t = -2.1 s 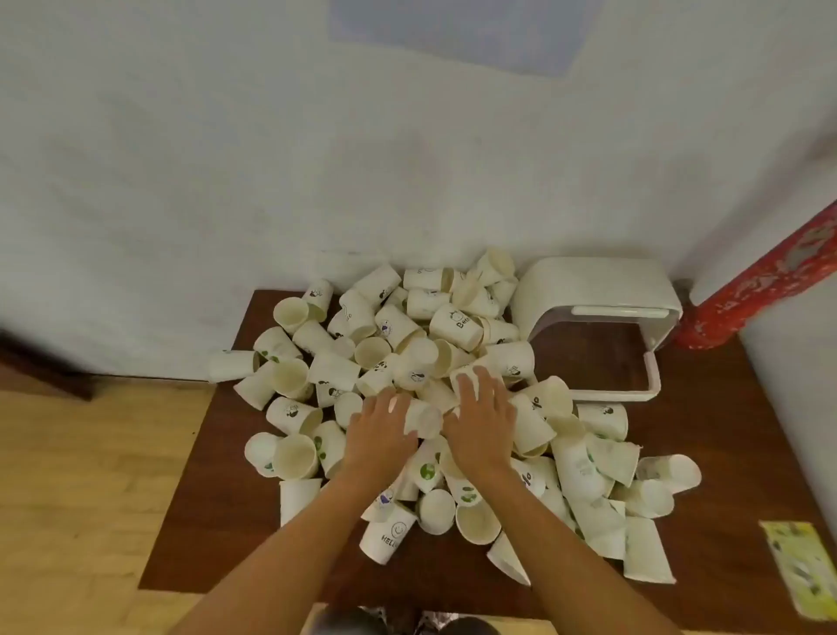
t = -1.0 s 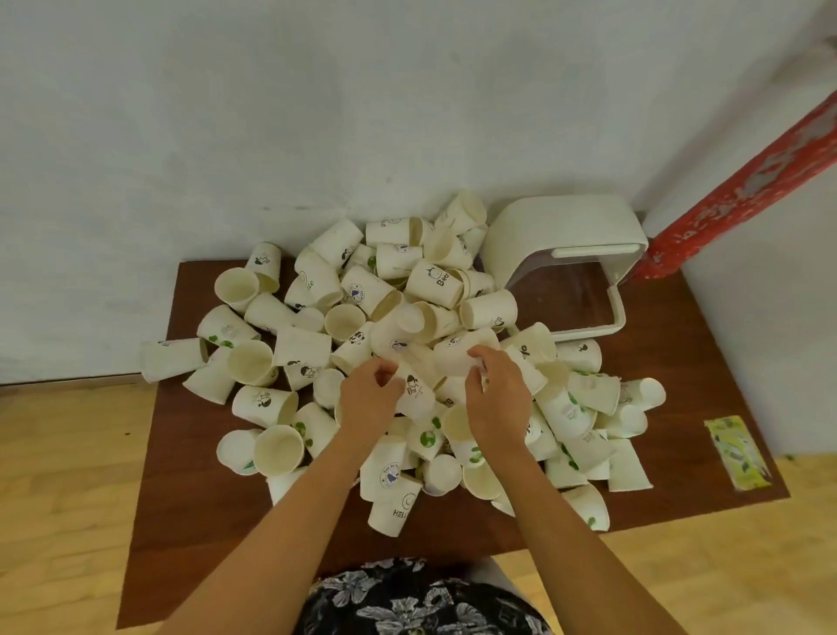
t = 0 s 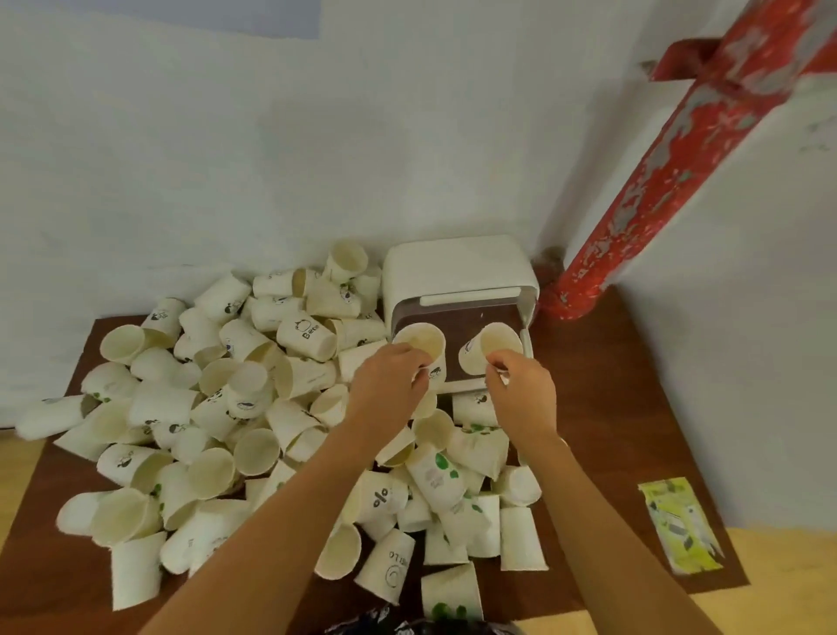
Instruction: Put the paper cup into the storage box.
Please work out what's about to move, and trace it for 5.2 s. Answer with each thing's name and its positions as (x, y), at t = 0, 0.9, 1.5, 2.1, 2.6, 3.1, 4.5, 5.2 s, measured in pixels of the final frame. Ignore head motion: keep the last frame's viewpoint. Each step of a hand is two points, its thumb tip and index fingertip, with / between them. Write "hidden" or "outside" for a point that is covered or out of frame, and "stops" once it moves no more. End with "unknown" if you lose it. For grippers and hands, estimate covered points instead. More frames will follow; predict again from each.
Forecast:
white paper cup with dark print: (421, 351) (466, 349) (469, 359) (469, 359) (469, 359) (469, 359) hidden hidden
white paper cup with small logo: (490, 350) (508, 349) (505, 354) (505, 354) (505, 354) (505, 354) hidden hidden
white paper cup: (332, 405) (332, 405) (332, 405) (404, 403) (408, 401) (427, 394) (467, 359) (467, 359)
paper cup with cartoon outline: (543, 454) (543, 454) (543, 454) (540, 457) (532, 441) (534, 452) (505, 352) (505, 352)
paper cup with green leaves: (479, 449) (479, 449) (479, 449) (479, 449) (479, 449) (479, 449) (479, 449) (467, 431)
left hand: (425, 363)/(428, 356) (470, 364)/(467, 360) (467, 388)/(464, 384) (447, 427)/(445, 411) (438, 418)/(442, 402) (456, 411)/(464, 398) (463, 403)/(461, 391) (365, 444)/(380, 415)
right hand: (492, 365)/(485, 357) (515, 371)/(500, 360) (525, 389)/(513, 379) (551, 469)/(539, 435) (531, 464)/(544, 412) (538, 446)/(535, 434) (511, 414)/(517, 427) (488, 446)/(488, 454)

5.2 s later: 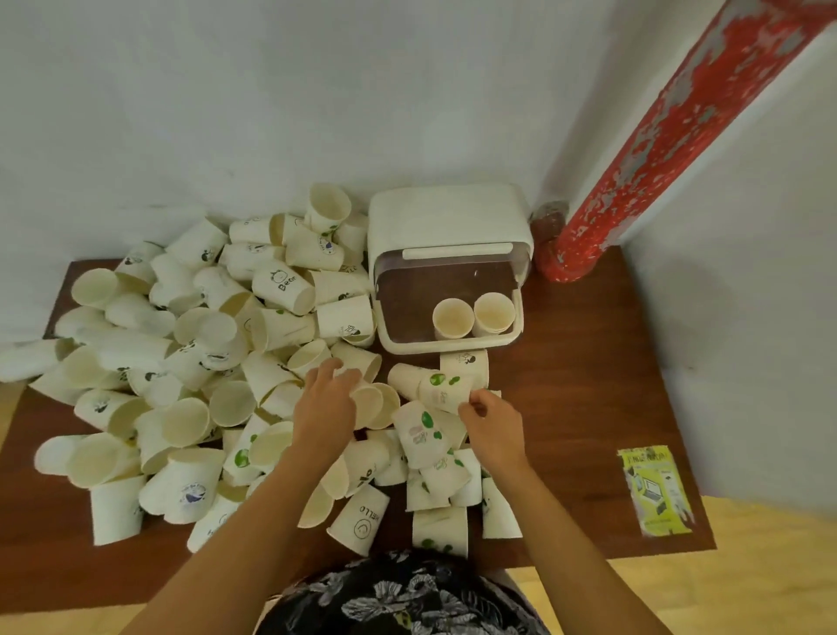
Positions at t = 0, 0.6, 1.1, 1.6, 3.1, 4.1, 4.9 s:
white paper cup: (362, 403) (406, 346) (447, 306) (453, 316) (453, 316) hidden hidden
paper cup with green leaves: (447, 391) (490, 354) (514, 299) (495, 312) (495, 312) hidden hidden
white paper cup: hidden (379, 409) hidden hidden (442, 427) (455, 307) (454, 311)
white paper cup: (497, 451) (497, 451) (497, 451) (497, 451) (534, 458) (514, 295) (496, 310)
left hand: (339, 399)/(357, 371) (382, 350)/(386, 335) (436, 312)/(430, 299) (442, 322)/(435, 316) (428, 424)/(430, 400) (442, 312)/(439, 297) (442, 311)/(440, 307)
right hand: (465, 408)/(465, 415) (506, 371)/(502, 376) (526, 316)/(514, 312) (514, 340)/(501, 332) (533, 470)/(543, 435) (526, 317)/(518, 310) (519, 370)/(506, 364)

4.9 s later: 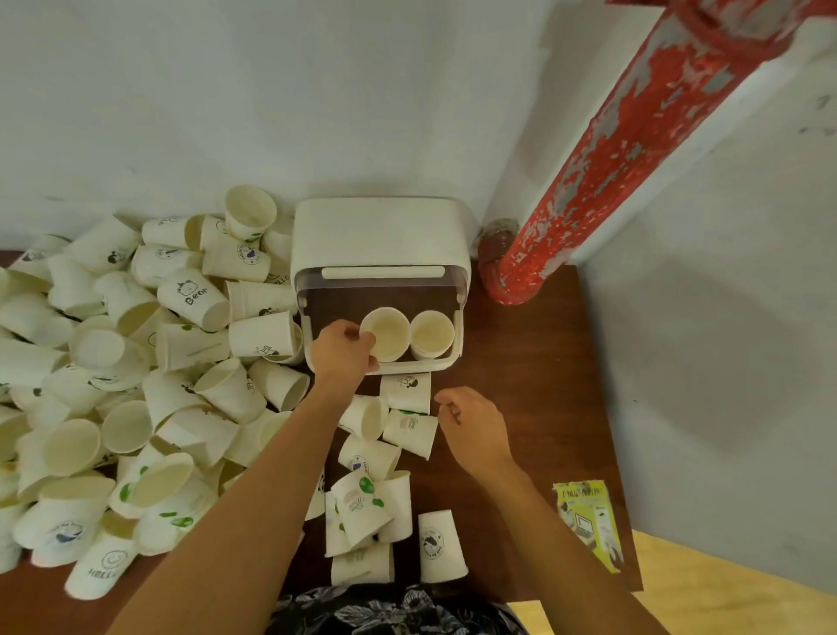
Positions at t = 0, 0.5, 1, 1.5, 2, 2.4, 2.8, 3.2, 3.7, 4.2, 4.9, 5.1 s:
paper cup with green leaves: (362, 505) (362, 505) (360, 519) (366, 491) (357, 429) (373, 430) (378, 385) (379, 324) (383, 334) (383, 337) (383, 337) hidden
paper cup with blue round logo: (441, 546) (441, 546) (441, 548) (440, 529) (429, 496) (426, 496) (460, 390) (454, 319) (430, 332) (429, 333) (429, 333) hidden
white paper cup: (364, 416) (364, 416) (364, 416) (364, 416) (364, 416) (364, 416) (364, 416) (364, 416) (364, 416) (359, 408) (352, 351) (366, 321)
paper cup with green print: (411, 432) (411, 432) (411, 432) (411, 432) (411, 432) (411, 432) (411, 432) (411, 432) (411, 432) (407, 432) (432, 374) (453, 321)
left hand: (365, 337)/(364, 331) (373, 435)/(378, 418) (375, 523)/(383, 476) (349, 487)/(356, 462) (335, 419)/(345, 405) (350, 420)/(358, 404) (354, 386)/(358, 368) (360, 331)/(356, 315) (369, 350)/(368, 338) (334, 436)/(359, 408) (355, 381)/(353, 375) (365, 351)/(365, 343)
right hand: (446, 405)/(434, 396) (436, 481)/(428, 457) (436, 537)/(437, 492) (442, 534)/(439, 493) (440, 449)/(434, 449) (429, 505)/(425, 476) (454, 404)/(453, 396) (450, 343)/(444, 330) (438, 364)/(430, 363) (426, 441)/(426, 439) (439, 391)/(438, 385) (450, 348)/(450, 332)

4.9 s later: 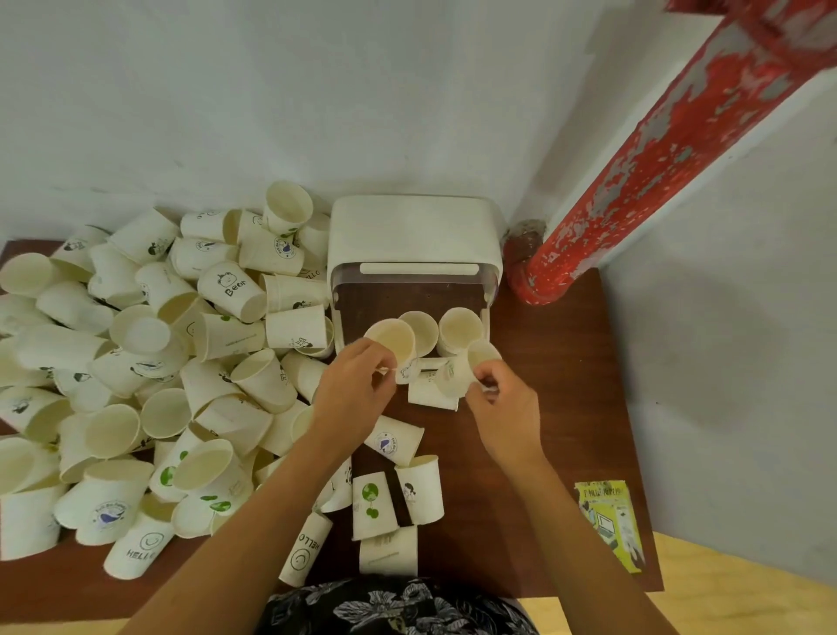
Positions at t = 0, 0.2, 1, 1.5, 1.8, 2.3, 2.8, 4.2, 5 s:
white paper cup: (388, 344) (403, 315) (419, 330) (415, 333) (415, 333) (415, 333) hidden hidden hidden
paper cup with green print: (466, 369) (487, 318) (463, 327) (461, 328) (461, 328) (461, 328) hidden hidden hidden
paper cup with blue whale logo: (394, 440) (394, 440) (394, 440) (408, 439) (407, 437) (397, 400) (403, 310) (415, 331) (415, 331)
paper cup with panda print: (430, 388) (430, 388) (430, 388) (434, 386) (432, 397) (450, 386) (494, 306) (460, 330) (460, 330)
paper cup with green globe: (373, 505) (373, 505) (373, 505) (373, 505) (373, 505) (373, 505) (373, 505) (373, 505) (399, 466)
paper cup with panda print: (421, 490) (421, 490) (421, 490) (421, 490) (421, 490) (421, 490) (421, 490) (424, 489) (452, 446)
left hand: (392, 373)/(391, 367) (404, 344)/(405, 337) (424, 345)/(425, 325) (403, 439)/(418, 401) (391, 453)/(423, 415) (404, 411)/(402, 405) (411, 334)/(412, 326) (396, 436)/(407, 426) (383, 447)/(393, 439)
right hand: (473, 385)/(472, 380) (486, 344)/(485, 329) (465, 355)/(459, 343) (452, 396)/(458, 388) (448, 407)/(448, 406) (463, 398)/(461, 387) (488, 330)/(488, 315) (431, 473)/(420, 446) (459, 469)/(456, 456)

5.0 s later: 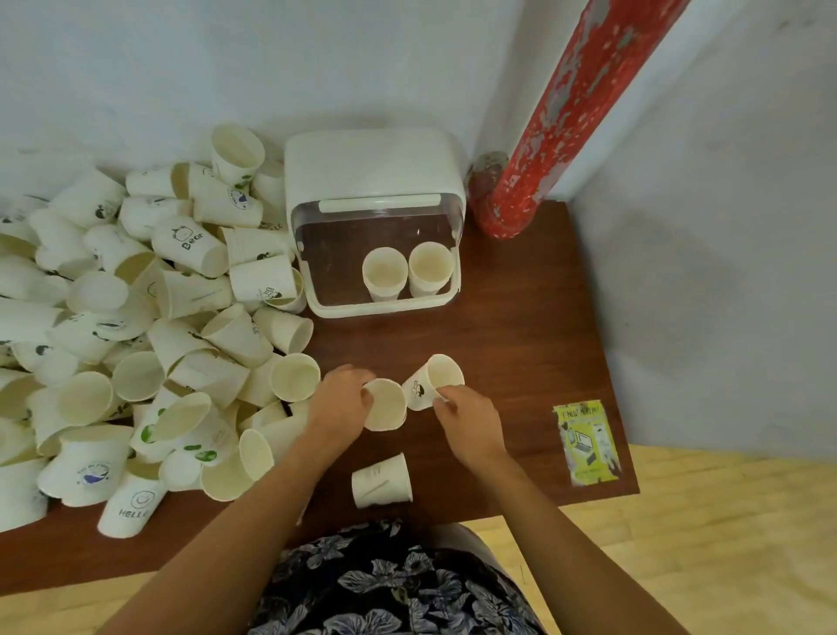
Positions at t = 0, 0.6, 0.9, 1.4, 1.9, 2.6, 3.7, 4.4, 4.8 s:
paper cup with green globe: (382, 405) (382, 254) (381, 249) (385, 266) (384, 270) (384, 270) hidden hidden hidden
paper cup with panda print: (433, 381) (458, 244) (439, 250) (433, 262) (429, 267) (429, 267) hidden hidden hidden
white paper cup: (294, 378) (294, 378) (294, 378) (294, 378) (294, 378) (291, 369) (381, 257) (383, 266) (381, 268)
paper cup with green globe: (382, 482) (382, 482) (382, 482) (382, 482) (368, 436) (379, 424) (437, 252) (431, 260) (428, 264)
white paper cup: hidden hidden hidden hidden hidden hidden (336, 324) (336, 324) (331, 361)
paper cup with black panda: hidden (323, 424) (323, 424) (323, 424) (323, 424) (323, 424) (323, 424) (323, 424) (439, 467)
left hand: (362, 385)/(373, 377) (362, 266)/(362, 243) (362, 257)/(357, 240) (367, 263)/(364, 254) (327, 391)/(327, 374) (310, 388)/(318, 363) (386, 267)/(390, 262) (378, 282)/(380, 263) (334, 384)/(337, 357)
right hand: (439, 398)/(436, 388) (462, 269)/(453, 258) (448, 271)/(440, 259) (439, 294)/(430, 278) (377, 416)/(389, 424) (401, 425)/(404, 430) (437, 273)/(431, 282) (428, 298)/(419, 293) (432, 440)/(428, 412)

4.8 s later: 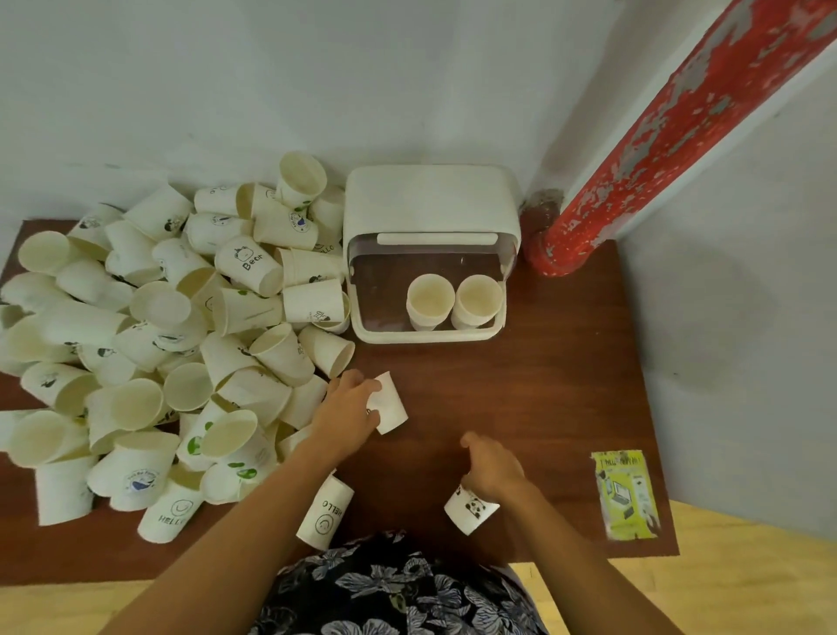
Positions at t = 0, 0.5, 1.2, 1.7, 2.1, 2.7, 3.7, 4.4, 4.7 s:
white paper cup: (385, 402) (405, 412) (435, 260) (441, 281) (437, 284) (416, 307) (416, 307) hidden hidden
paper cup with black panda: (471, 507) (468, 454) (507, 270) (485, 294) (480, 291) (462, 311) (462, 311) hidden hidden
white paper cup: hidden hidden hidden hidden hidden (241, 398) (278, 390) (412, 280) (420, 277)
paper cup with HELLO smiley: (324, 512) (324, 512) (324, 512) (323, 512) (323, 512) (322, 512) (389, 448) (503, 294) (478, 293)
left hand: (373, 412)/(378, 384) (394, 401)/(407, 385) (430, 296)/(432, 286) (441, 307)/(440, 309) (437, 314)/(440, 300) (269, 431)/(266, 407) (288, 414)/(291, 402) (415, 309)/(421, 300) (426, 300)/(432, 292)
right hand: (465, 478)/(463, 447) (475, 443)/(460, 425) (500, 289)/(497, 277) (475, 312)/(471, 316) (467, 311)/(462, 310) (338, 483)/(346, 456) (392, 447)/(398, 425) (519, 304)/(524, 288) (506, 298)/(514, 283)

